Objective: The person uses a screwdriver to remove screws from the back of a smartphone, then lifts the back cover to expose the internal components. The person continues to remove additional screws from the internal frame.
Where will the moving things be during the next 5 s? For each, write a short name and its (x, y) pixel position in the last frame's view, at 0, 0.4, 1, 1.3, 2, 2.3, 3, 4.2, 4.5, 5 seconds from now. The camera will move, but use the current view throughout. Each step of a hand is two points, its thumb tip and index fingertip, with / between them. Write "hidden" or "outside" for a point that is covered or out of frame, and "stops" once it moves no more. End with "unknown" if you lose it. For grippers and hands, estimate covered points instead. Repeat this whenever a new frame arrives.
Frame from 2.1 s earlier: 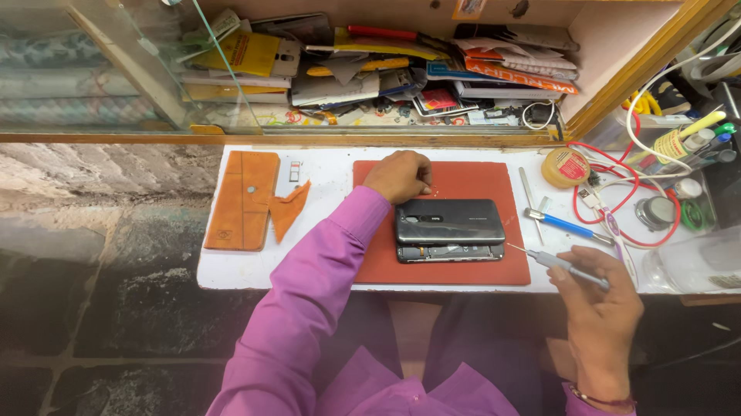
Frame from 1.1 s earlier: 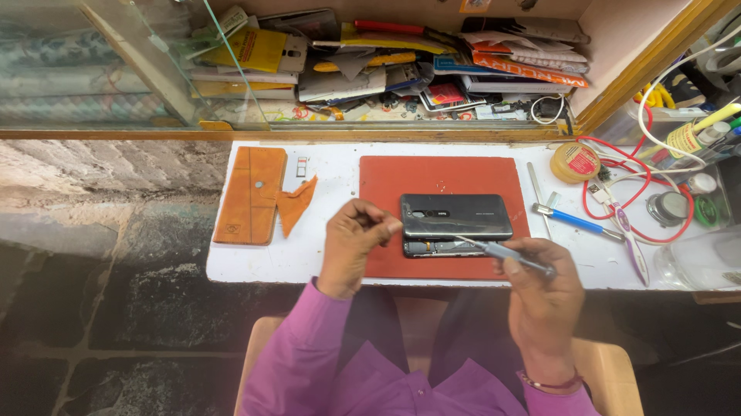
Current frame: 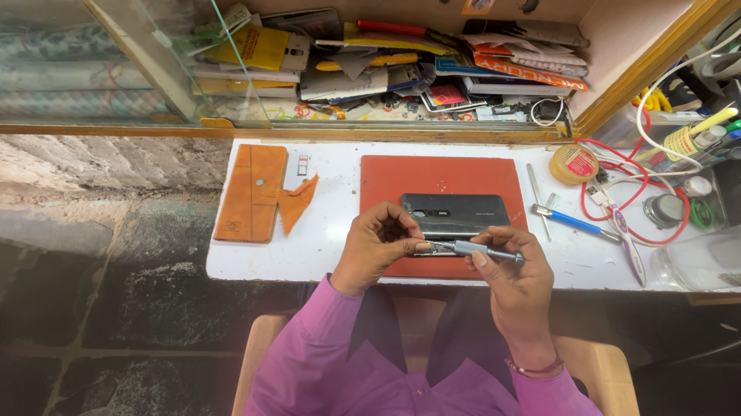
grey precision screwdriver: (475, 250) (478, 248) (457, 242) (431, 244) (423, 241) (424, 239) (415, 240) stops
left hand: (423, 242)/(410, 227) (429, 242)/(416, 230) (383, 234)/(378, 231) (378, 235)/(373, 233) (379, 235)/(374, 234) (379, 235)/(374, 234) (379, 235)/(375, 232) (417, 260)/(400, 181) (414, 260)/(398, 181) (409, 249)/(393, 173)
right hand: (479, 259)/(493, 234) (480, 259)/(495, 233) (455, 253)/(457, 231) (430, 255)/(429, 234) (425, 250)/(422, 228) (424, 248)/(418, 226) (413, 247)/(398, 223) (406, 250)/(392, 210) (406, 251)/(388, 210) (410, 252)/(392, 215)

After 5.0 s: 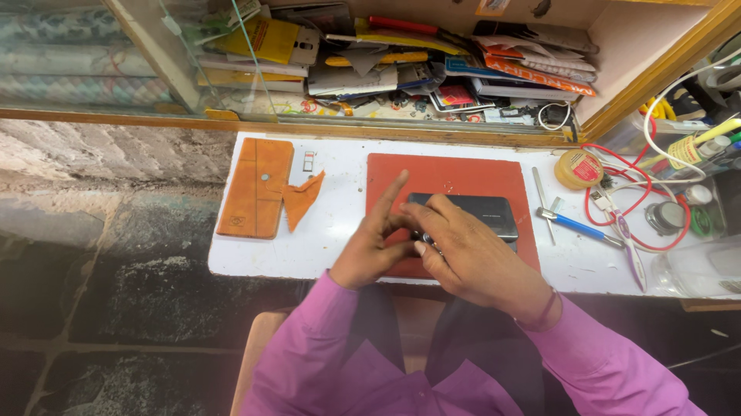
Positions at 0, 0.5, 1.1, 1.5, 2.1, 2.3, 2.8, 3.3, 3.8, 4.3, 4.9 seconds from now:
grey precision screwdriver: (423, 238) (427, 238) (426, 237) (426, 241) (420, 243) (428, 245) (563, 263) (582, 276) (575, 268) (498, 262) (497, 259)
left hand: (419, 249)/(406, 171) (426, 262)/(408, 177) (420, 259)/(406, 173) (421, 250)/(404, 168) (380, 232)/(382, 201) (386, 226)/(385, 203) (447, 184)/(442, 177) (452, 181)/(441, 180) (394, 189)/(384, 177) (439, 251)/(431, 225) (444, 252)/(438, 226)
right hand: (424, 252)/(406, 214) (430, 250)/(414, 207) (428, 250)/(412, 205) (428, 254)/(406, 211) (418, 250)/(404, 214) (431, 256)/(417, 227) (560, 268)/(584, 253) (576, 283)/(604, 270) (572, 273)/(601, 262) (499, 273)/(521, 246) (498, 268)/(518, 243)

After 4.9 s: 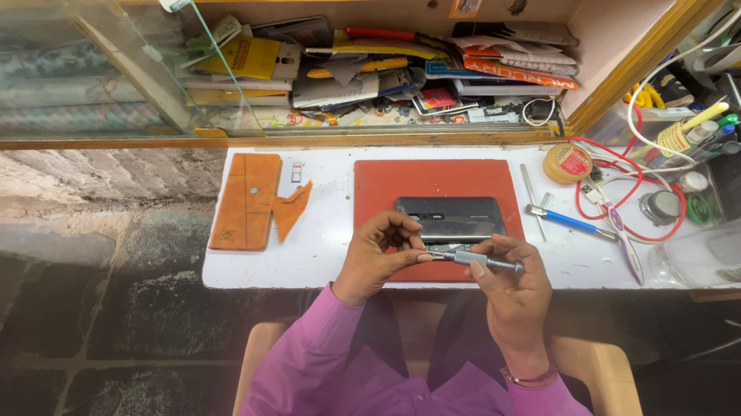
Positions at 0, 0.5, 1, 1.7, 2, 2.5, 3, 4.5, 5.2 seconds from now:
grey precision screwdriver: (476, 259) (474, 258) (467, 262) (500, 253) (520, 258) (540, 257) (533, 251) (440, 225) (434, 228)
black phone back cover: (450, 217) (450, 217) (450, 217) (451, 219) (449, 213) (451, 242) (453, 249) (455, 283) (457, 283)
left hand: (425, 255)/(417, 230) (425, 250)/(414, 222) (424, 246)/(414, 222) (420, 255)/(407, 199) (414, 242)/(406, 199) (411, 278)/(416, 236) (413, 275)/(410, 225) (408, 293)/(414, 281) (413, 292)/(414, 277)
right hand: (477, 268)/(495, 241) (477, 270)/(495, 246) (470, 277)/(486, 267) (505, 267)/(522, 252) (524, 269)/(544, 255) (544, 270)/(568, 261) (531, 261)/(556, 251) (438, 239)/(433, 216) (421, 236)/(415, 219)

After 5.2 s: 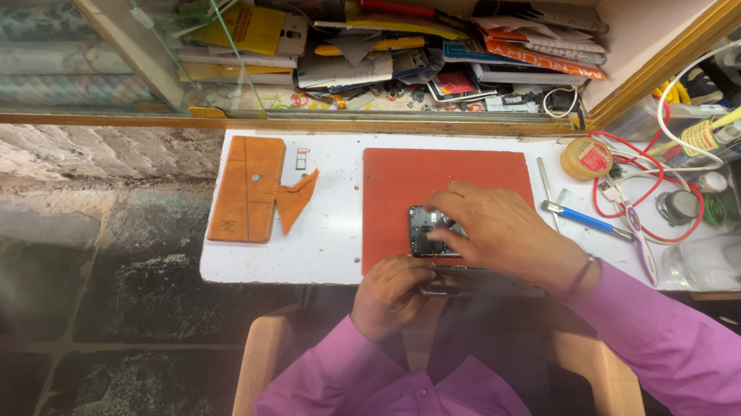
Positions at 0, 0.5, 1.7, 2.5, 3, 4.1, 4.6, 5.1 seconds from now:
grey precision screwdriver: (453, 224) (445, 218) (443, 224) (446, 212) (442, 215) (441, 217) (445, 215) (499, 181)
right hand: (439, 233)/(433, 214) (437, 233)/(432, 207) (440, 243)/(422, 205) (443, 230)/(436, 194) (445, 231)/(453, 196) (444, 237)/(448, 207) (445, 235)/(452, 203) (496, 194)/(537, 166)

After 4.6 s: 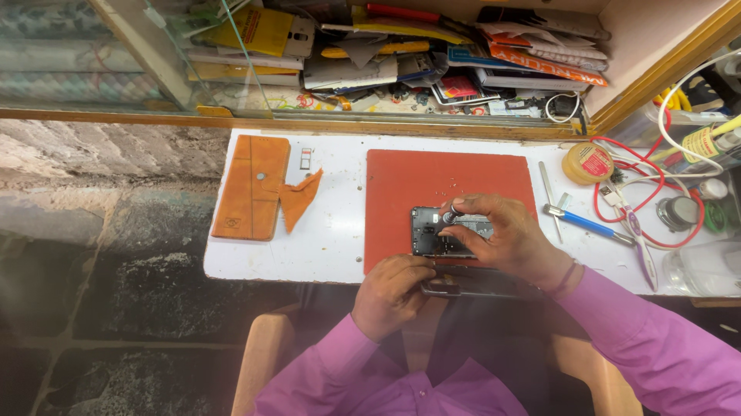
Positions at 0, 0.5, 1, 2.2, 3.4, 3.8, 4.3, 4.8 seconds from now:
grey precision screwdriver: (448, 216) (502, 184) (497, 179) (452, 202) (451, 203) (452, 202) (439, 214) (434, 218)
right hand: (448, 236)/(456, 205) (499, 198)/(539, 171) (492, 189)/(526, 168) (460, 196)/(480, 171) (457, 198)/(474, 174) (457, 197)/(476, 172) (442, 226)/(457, 199) (432, 234)/(432, 200)

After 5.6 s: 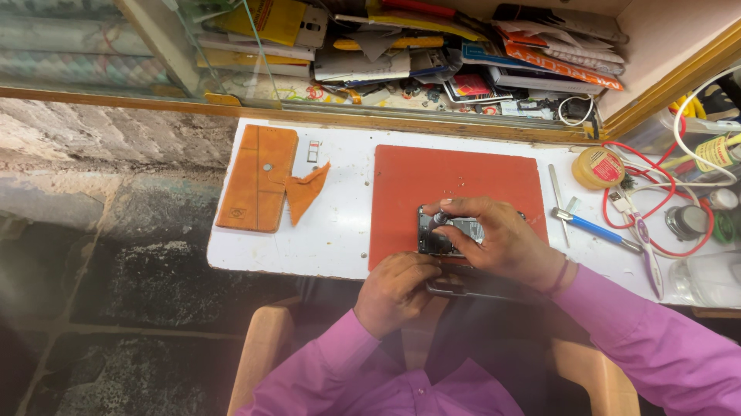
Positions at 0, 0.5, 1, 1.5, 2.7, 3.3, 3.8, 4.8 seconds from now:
grey precision screwdriver: (440, 217) (440, 217) (440, 218) (442, 214) (441, 212) (444, 215) (524, 183) (506, 185)
right hand: (438, 236)/(444, 203) (441, 237)/(444, 203) (442, 240)/(446, 203) (440, 237)/(445, 199) (446, 237)/(452, 201) (453, 227)/(462, 196) (525, 193)/(569, 172) (510, 195)/(546, 175)

